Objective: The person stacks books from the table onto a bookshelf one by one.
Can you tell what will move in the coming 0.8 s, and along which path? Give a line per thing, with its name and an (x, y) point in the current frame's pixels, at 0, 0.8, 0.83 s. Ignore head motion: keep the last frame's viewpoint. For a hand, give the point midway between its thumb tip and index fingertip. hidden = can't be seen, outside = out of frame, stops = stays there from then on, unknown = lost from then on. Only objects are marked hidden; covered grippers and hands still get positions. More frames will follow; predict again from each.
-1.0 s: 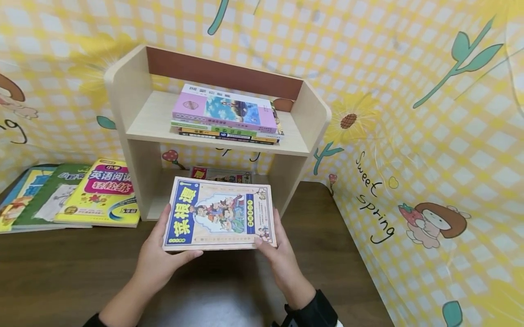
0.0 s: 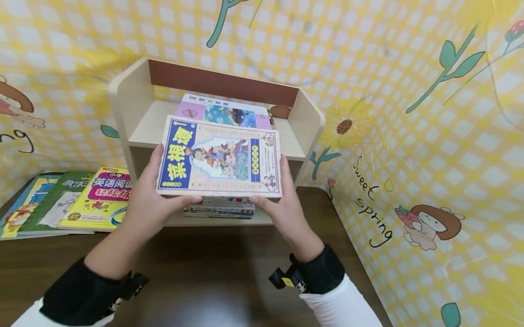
pale pink illustrated book with blue title panel: (221, 158) (221, 127) (220, 127)
left hand: (177, 165) (189, 129) (189, 129)
right hand: (261, 172) (247, 137) (247, 137)

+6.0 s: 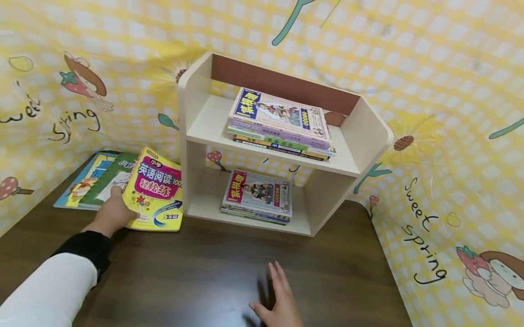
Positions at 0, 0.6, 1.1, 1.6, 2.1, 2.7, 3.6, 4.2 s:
yellow and pink English reading book: (155, 191) (123, 204) (40, 272) (197, 294) (245, 263) (247, 259) (244, 287) (256, 284)
left hand: (123, 202) (98, 218) (51, 252) (162, 258) (200, 256) (214, 261) (195, 216) (209, 236)
right hand: (251, 280) (248, 273) (249, 267) (251, 255) (263, 255) (273, 259) (276, 258) (278, 255)

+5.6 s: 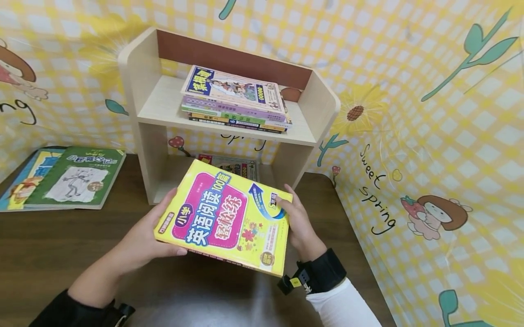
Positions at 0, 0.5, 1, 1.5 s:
yellow and pink English reading book: (227, 216) (217, 197) (220, 171) (231, 122)
left hand: (177, 214) (162, 212) (164, 186) (182, 125)
right hand: (274, 190) (277, 202) (275, 194) (279, 143)

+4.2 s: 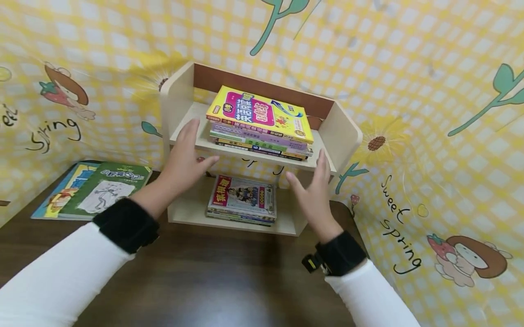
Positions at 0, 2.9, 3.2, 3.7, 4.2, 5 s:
green Diary of a Wimpy Kid book: (106, 191) hidden (89, 204) (129, 211) (215, 213) (229, 232)
right hand: (298, 160) (254, 274) (248, 266) (238, 248) (234, 225) (251, 236)

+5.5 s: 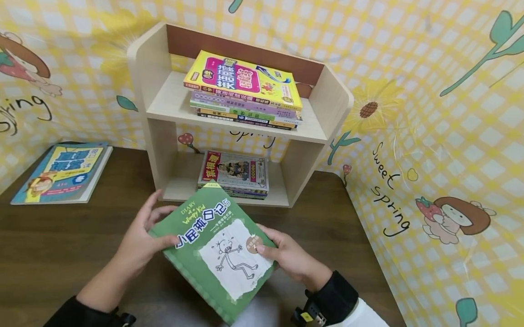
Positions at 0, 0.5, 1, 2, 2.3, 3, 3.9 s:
green Diary of a Wimpy Kid book: (217, 250) (228, 248) (225, 229) (226, 199) (229, 191) (231, 193) (238, 170)
left hand: (166, 210) (184, 235) (183, 228) (187, 203) (194, 195) (203, 197) (208, 176)
right hand: (246, 233) (253, 225) (263, 198) (251, 207) (251, 201) (253, 206) (255, 183)

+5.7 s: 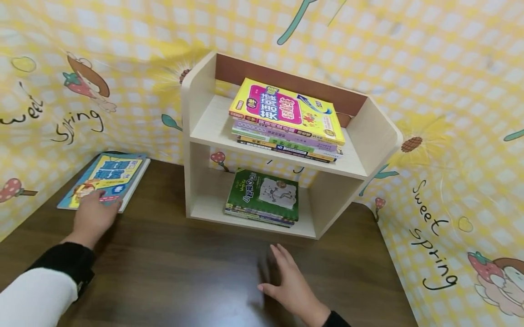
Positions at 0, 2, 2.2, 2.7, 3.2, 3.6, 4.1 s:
blue and yellow cartoon book: (107, 180) (105, 183) (100, 181) (119, 202) (237, 225) (271, 219) (263, 215)
left hand: (108, 195) (70, 210) (69, 210) (84, 233) (197, 249) (239, 241) (244, 241)
right hand: (257, 262) (268, 276) (266, 273) (261, 267) (268, 252) (285, 238) (284, 237)

